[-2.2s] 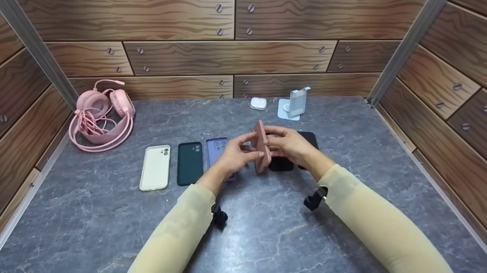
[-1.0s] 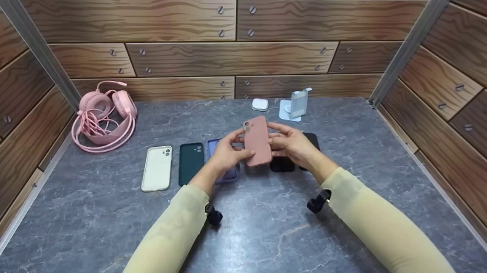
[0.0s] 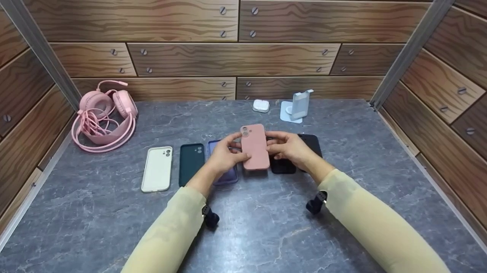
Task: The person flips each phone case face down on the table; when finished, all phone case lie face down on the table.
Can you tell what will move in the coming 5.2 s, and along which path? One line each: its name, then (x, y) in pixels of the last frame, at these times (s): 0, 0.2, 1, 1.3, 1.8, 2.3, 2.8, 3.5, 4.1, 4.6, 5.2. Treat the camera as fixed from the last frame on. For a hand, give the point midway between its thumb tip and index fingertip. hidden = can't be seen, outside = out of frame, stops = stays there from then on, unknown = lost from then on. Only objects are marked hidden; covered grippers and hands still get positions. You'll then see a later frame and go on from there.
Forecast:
left hand: (253, 147) (253, 148) (253, 152) (253, 153) (252, 153) (246, 146) (223, 145) (219, 155) (221, 158) stops
right hand: (272, 145) (271, 146) (271, 151) (271, 151) (270, 152) (270, 151) (258, 149) (239, 155) (237, 158) stops

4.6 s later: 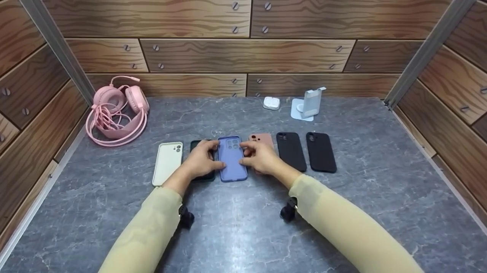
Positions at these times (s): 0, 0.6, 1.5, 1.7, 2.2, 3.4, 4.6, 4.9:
purple phone case: (232, 159) (232, 159) (232, 158) (233, 158) (233, 156) (235, 155) (238, 153) (240, 152)
left hand: (231, 156) (229, 156) (229, 154) (229, 153) (231, 150) (234, 149) (244, 148) (247, 150)
right hand: (247, 156) (247, 156) (248, 157) (248, 156) (247, 157) (247, 157) (250, 145) (250, 144)

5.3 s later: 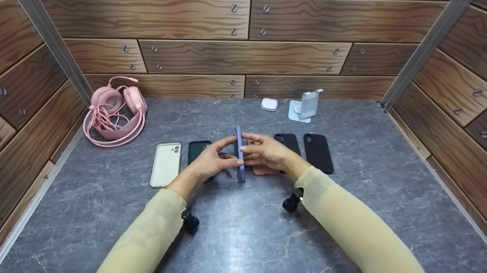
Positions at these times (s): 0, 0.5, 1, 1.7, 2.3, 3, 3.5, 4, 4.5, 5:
purple phone case: (240, 153) (241, 154) (242, 154) (243, 153) (241, 147) (234, 145) (232, 147) (232, 150) (232, 153) (232, 154)
left hand: (248, 152) (249, 152) (249, 153) (249, 151) (244, 146) (232, 143) (231, 144) (231, 147) (230, 150) (231, 152)

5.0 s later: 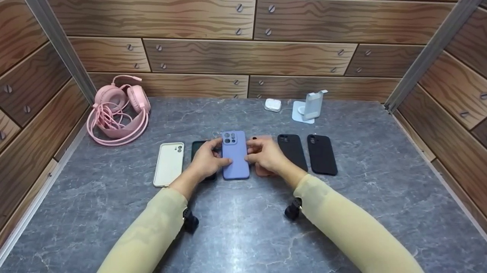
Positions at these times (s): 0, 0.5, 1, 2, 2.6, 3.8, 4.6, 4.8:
left hand: (234, 152) (235, 153) (233, 151) (202, 146) (203, 154) (204, 159) (202, 156) (203, 154)
right hand: (253, 154) (253, 154) (253, 152) (232, 149) (221, 155) (219, 162) stops

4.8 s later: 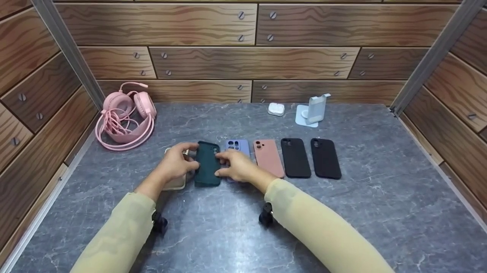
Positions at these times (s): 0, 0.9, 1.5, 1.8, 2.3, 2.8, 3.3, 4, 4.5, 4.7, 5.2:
dark green phone case: (208, 164) (209, 163) (210, 162) (209, 162) (209, 161) (208, 161) (213, 160) (216, 160) (218, 160) (218, 160) (218, 154)
left hand: (206, 158) (210, 156) (211, 156) (211, 155) (213, 154) (215, 153) (221, 156) (224, 158) (227, 159) (227, 159) (225, 154)
right hand: (223, 167) (223, 166) (222, 165) (223, 165) (222, 161) (222, 151) (223, 150) (224, 150) (226, 150) (228, 149) (231, 144)

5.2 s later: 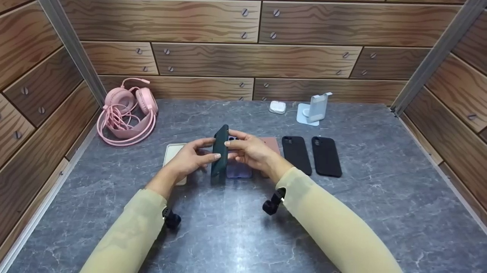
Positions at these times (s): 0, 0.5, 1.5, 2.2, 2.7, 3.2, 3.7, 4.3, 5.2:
dark green phone case: (220, 151) (217, 149) (207, 149) (208, 153) (207, 155) (208, 156) stops
left hand: (227, 151) (221, 147) (209, 146) (210, 149) (210, 151) (210, 152) (211, 153) (210, 152) (181, 149)
right hand: (233, 141) (234, 140) (227, 146) (228, 149) (228, 152) (228, 154) (228, 153) (228, 153) (206, 150)

